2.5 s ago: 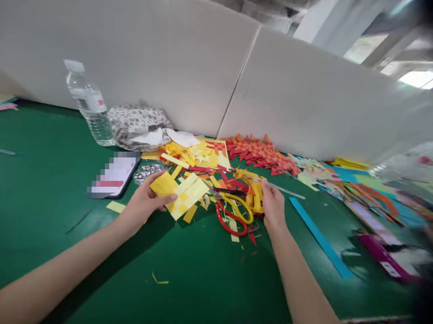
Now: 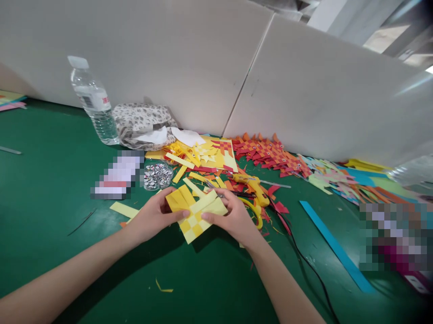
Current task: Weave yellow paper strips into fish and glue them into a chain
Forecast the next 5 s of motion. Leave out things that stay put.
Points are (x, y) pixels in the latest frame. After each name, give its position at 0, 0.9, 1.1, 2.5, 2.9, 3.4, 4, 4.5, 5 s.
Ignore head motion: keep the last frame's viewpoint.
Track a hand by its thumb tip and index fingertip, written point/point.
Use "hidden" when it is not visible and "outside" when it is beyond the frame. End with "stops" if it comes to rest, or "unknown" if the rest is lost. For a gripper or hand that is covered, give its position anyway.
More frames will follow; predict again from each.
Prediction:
woven yellow checkered paper piece: (196, 213) (198, 226) (198, 227) (197, 220) (198, 216) (194, 214) stops
left hand: (191, 211)/(185, 200) (195, 224)/(190, 212) (195, 225)/(189, 211) (193, 217)/(188, 201) (191, 215)/(185, 201) (191, 211)/(183, 201) (191, 210)/(185, 198) stops
right hand: (205, 215)/(210, 191) (203, 217)/(208, 193) (211, 205)/(211, 196) (211, 204)/(220, 182) (219, 195)/(223, 180) (214, 199)/(214, 185) (210, 205)/(214, 185) (214, 199)/(218, 184) (234, 185)/(239, 180)

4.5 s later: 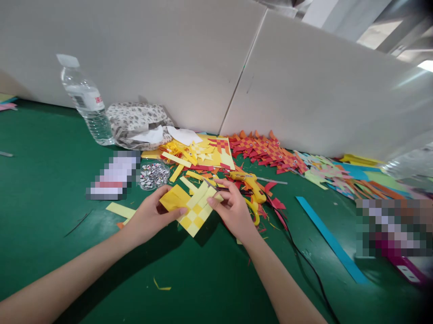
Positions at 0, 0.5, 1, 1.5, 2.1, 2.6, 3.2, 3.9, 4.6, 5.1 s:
woven yellow checkered paper piece: (191, 208) (191, 209) (188, 208) (190, 209) (188, 209) (191, 208) (190, 207) (188, 205) (180, 192) (177, 189)
left hand: (187, 208)/(179, 196) (185, 209)/(179, 196) (186, 206)/(179, 198) (186, 208)/(179, 199) (186, 208)/(180, 199) (186, 208)/(179, 200) (187, 206)/(179, 198) (188, 210)/(188, 205) (183, 199)/(183, 195) (181, 198)/(177, 188)
right hand: (210, 196)/(214, 182) (230, 183)/(235, 178) (196, 217)/(203, 205) (209, 197)/(208, 200) (200, 207)/(202, 210) (271, 181)/(257, 187) (209, 200)/(217, 182) (204, 211)/(209, 194) (230, 191)/(228, 189) (245, 220)/(238, 205)

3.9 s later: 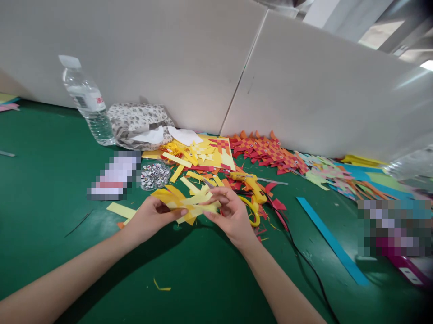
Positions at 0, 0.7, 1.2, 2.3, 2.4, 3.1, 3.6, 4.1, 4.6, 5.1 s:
woven yellow checkered paper piece: (188, 205) (180, 193) (177, 189) (178, 168) (179, 169) (190, 181) (191, 183) (192, 184) stops
scissors with red and yellow handles: (236, 204) (236, 204) (225, 204) (222, 206) (223, 206) (218, 207) (218, 207) (218, 208) (220, 210) (220, 211)
left hand: (188, 210)/(189, 205) (183, 199)/(183, 195) (182, 199)/(177, 189) (192, 180)/(182, 169) (193, 181)/(184, 170) (200, 193)/(196, 180) (200, 192)/(198, 188) (201, 192)/(199, 187) (202, 193)/(201, 183) (200, 190)/(200, 188)
right hand: (204, 211)/(209, 194) (230, 191)/(228, 190) (245, 221)/(239, 205) (217, 210)/(227, 196) (217, 210)/(226, 196) (213, 214)/(223, 199) (211, 214)/(223, 197) (211, 216)/(222, 201) (211, 218)/(222, 208) (212, 220)/(221, 208)

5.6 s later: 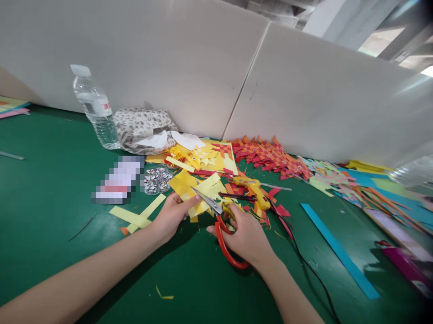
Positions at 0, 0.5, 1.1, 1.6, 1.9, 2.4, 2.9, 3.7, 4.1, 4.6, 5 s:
woven yellow checkered paper piece: (194, 192) (193, 192) (193, 192) (192, 192) (192, 192) (192, 190) (191, 191) (203, 210) (204, 212) (202, 209) (191, 192)
scissors with red and yellow handles: (223, 218) (222, 217) (223, 218) (222, 217) (222, 217) (222, 215) (241, 204) (236, 211) (235, 210) (237, 210) (255, 208)
left hand: (203, 197)/(202, 196) (203, 196)/(203, 194) (203, 195)/(203, 192) (202, 195)/(203, 191) (202, 195)/(203, 194) (200, 194)/(199, 195) (196, 191)/(197, 190) (211, 213)/(212, 209) (212, 214)/(214, 210) (211, 210)/(211, 206) (197, 194)/(191, 185)
right hand: (213, 227)/(224, 215) (214, 227)/(223, 213) (214, 227)/(222, 213) (215, 225)/(222, 216) (212, 226)/(222, 219) (213, 223)/(224, 216) (228, 206)/(239, 203) (213, 220)/(227, 213) (214, 220)/(226, 212) (217, 218)/(229, 210) (235, 204)/(246, 199)

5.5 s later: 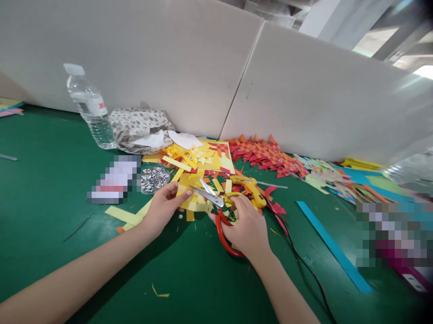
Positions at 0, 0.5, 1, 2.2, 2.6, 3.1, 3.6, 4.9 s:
woven yellow checkered paper piece: (194, 193) (197, 195) (197, 197) (197, 200) (197, 201) (197, 200) (198, 200) (195, 196)
scissors with red and yellow handles: (225, 210) (222, 214) (221, 215) (221, 218) (221, 218) (221, 217) (221, 217) (253, 204)
left hand: (194, 192)/(191, 190) (197, 197)/(195, 195) (198, 200)/(195, 198) (197, 199)/(195, 198) (197, 199)/(195, 199) (197, 199)/(194, 200) (196, 197)/(194, 199) (192, 191)/(189, 187)
right hand: (217, 213)/(227, 202) (213, 218)/(222, 203) (212, 220)/(222, 205) (211, 224)/(219, 212) (211, 223)/(218, 213) (210, 224)/(218, 212) (210, 224)/(220, 217) (234, 203)/(239, 200)

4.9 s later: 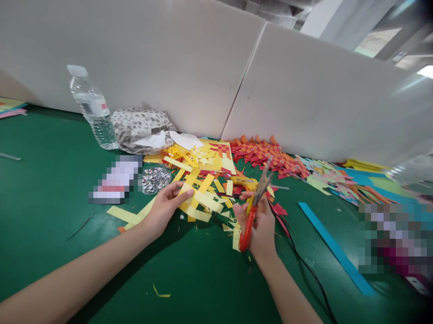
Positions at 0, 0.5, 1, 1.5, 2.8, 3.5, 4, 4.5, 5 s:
woven yellow checkered paper piece: (196, 197) (195, 198) (197, 204) (197, 204) (197, 210) (198, 212) stops
scissors with red and yellow handles: (254, 205) (231, 208) (227, 210) (221, 214) (220, 218) stops
left hand: (194, 191)/(190, 188) (196, 197)/(187, 188) (196, 193)/(192, 193) (194, 195)/(191, 194) (200, 198)/(195, 199) stops
right hand: (236, 204)/(240, 201) (220, 210)/(233, 200) (218, 214)/(230, 202) (211, 220)/(223, 206) (209, 225)/(226, 224) (207, 227)/(222, 220) (209, 232)/(221, 218) (209, 229)/(221, 217) (209, 228)/(220, 217)

